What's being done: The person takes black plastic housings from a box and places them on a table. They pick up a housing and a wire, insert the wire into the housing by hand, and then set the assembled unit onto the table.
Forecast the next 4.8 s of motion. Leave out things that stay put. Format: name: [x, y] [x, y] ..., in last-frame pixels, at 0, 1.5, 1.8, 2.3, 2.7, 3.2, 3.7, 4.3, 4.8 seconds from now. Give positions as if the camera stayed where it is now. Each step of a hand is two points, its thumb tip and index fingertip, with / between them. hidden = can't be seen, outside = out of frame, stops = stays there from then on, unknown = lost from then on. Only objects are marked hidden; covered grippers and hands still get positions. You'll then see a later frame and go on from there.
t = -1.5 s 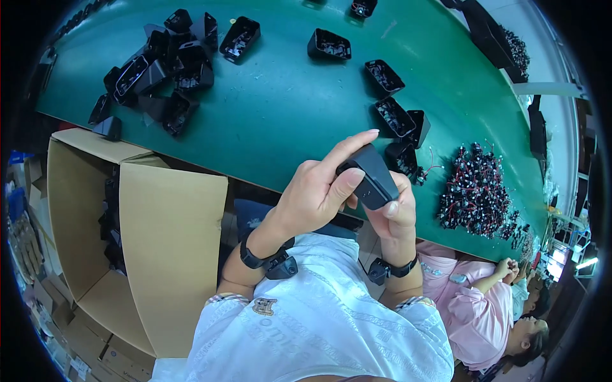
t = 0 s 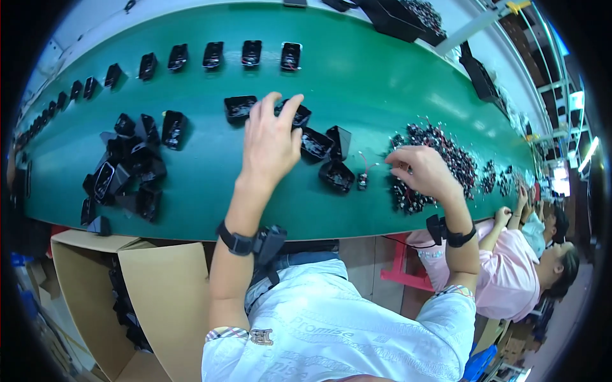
black plastic housing: [295, 114] [293, 191] [312, 209] [310, 215] [308, 218] [291, 222] [290, 218] [298, 210] [315, 195]
small wired component with white plug: hidden [391, 173] [359, 209] [333, 208] [328, 209] [310, 223] [299, 229] [309, 228] hidden
left hand: [293, 132]/[294, 99] [311, 207]/[289, 170] [326, 233]/[310, 184] [326, 236]/[311, 191] [322, 246]/[304, 193] [268, 230]/[295, 194] [264, 215]/[297, 192] [281, 198]/[299, 182] [292, 192]/[300, 195]
right hand: [394, 171]/[391, 160] [377, 171]/[385, 162] [349, 223]/[348, 190] [334, 217]/[339, 209] [331, 212]/[337, 205] [311, 226]/[316, 219] [308, 232]/[310, 226] [309, 234]/[307, 217] [338, 216]/[320, 205]

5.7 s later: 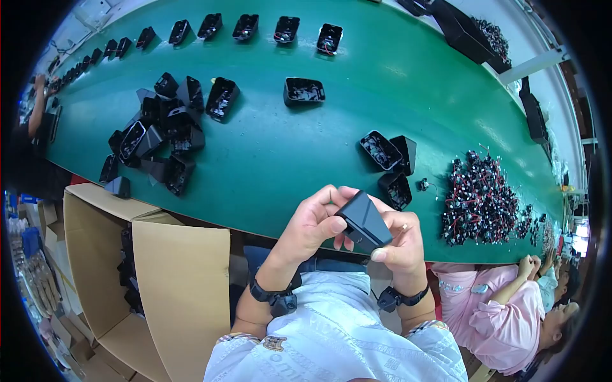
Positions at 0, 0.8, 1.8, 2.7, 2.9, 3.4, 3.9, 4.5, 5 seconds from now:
black plastic housing: [363, 222] [367, 52] [346, 50] stops
black plastic housing: [304, 92] [304, 92] [305, 100] [329, 245] [328, 247] [336, 256] [331, 250] stops
small wired component with white plug: [423, 184] [423, 184] [421, 190] [347, 232] [344, 236] [342, 238] [347, 242] [333, 258] [324, 256]
left hand: [341, 216]/[347, 203] [343, 198]/[346, 201] [310, 116]/[303, 82] [340, 221]/[344, 222] [339, 223]/[343, 230] [340, 213]/[340, 229] [319, 206]/[338, 212] [314, 203]/[334, 217] [321, 207]/[335, 222]
right hand: [374, 257]/[373, 243] [364, 69]/[367, 60] [415, 195]/[421, 181] [350, 250]/[354, 231] [353, 251]/[354, 233] [345, 243]/[344, 236] [353, 245]/[354, 241] [336, 259]/[342, 255] [334, 263]/[336, 255]

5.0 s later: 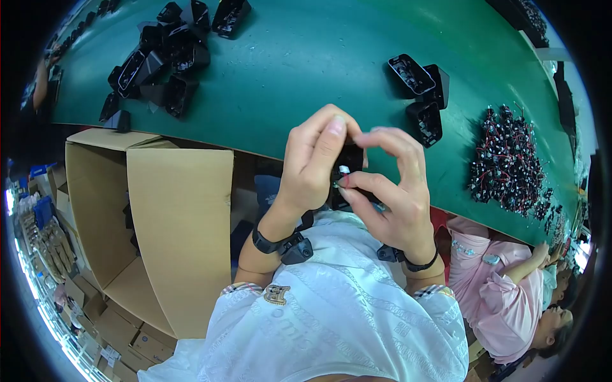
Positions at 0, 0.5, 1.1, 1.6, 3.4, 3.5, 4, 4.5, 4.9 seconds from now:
black plastic housing: [348, 175] [372, 159] [386, 144] [392, 149] outside stops
black plastic housing: [229, 16] [229, 16] [229, 16] [229, 16] [229, 16] [229, 16] [294, 30] [324, 54] [324, 72]
small wired component with white plug: [340, 181] [402, 159] [420, 137] [428, 155] hidden hidden hidden hidden hidden
left hand: [342, 120]/[357, 142] [344, 115]/[355, 102] [380, 125]/[358, 116] [386, 134]/[355, 138] [313, 67]/[313, 66] [261, 25]/[244, 11] [324, 53]/[306, 25] [332, 63]/[329, 27] [338, 77]/[327, 42]
right hand: [352, 193]/[356, 182] [360, 199]/[375, 169] [377, 184]/[374, 146] [390, 191]/[386, 167] [458, 52]/[460, 32] [495, 103]/[499, 84] [475, 120]/[478, 116] [466, 119]/[475, 106] [466, 110]/[470, 98]

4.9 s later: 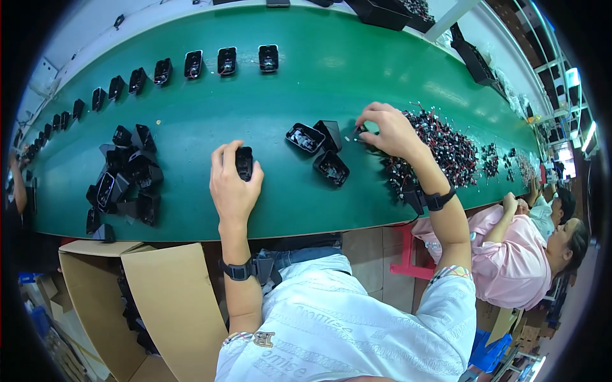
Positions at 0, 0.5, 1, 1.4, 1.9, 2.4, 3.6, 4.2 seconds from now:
black plastic housing: [243, 164] [278, 189] [285, 203] [283, 201] [287, 206] [286, 206] [310, 208] [292, 64]
small wired component with white plug: [361, 131] [335, 166] [305, 193] [307, 204] [297, 214] [287, 213] hidden hidden
left hand: [254, 164]/[238, 141] [280, 178]/[282, 166] [305, 231]/[270, 167] [295, 220]/[261, 168] [296, 226]/[269, 174] [293, 226]/[273, 181] [327, 230]/[292, 172] [379, 324]/[381, 318]
right hand: [365, 138]/[364, 127] [337, 174]/[332, 158] [307, 199]/[308, 189] [307, 209]/[310, 200] [298, 218]/[300, 210] [294, 216]/[291, 207] [327, 230]/[322, 219] [293, 84]/[302, 71]

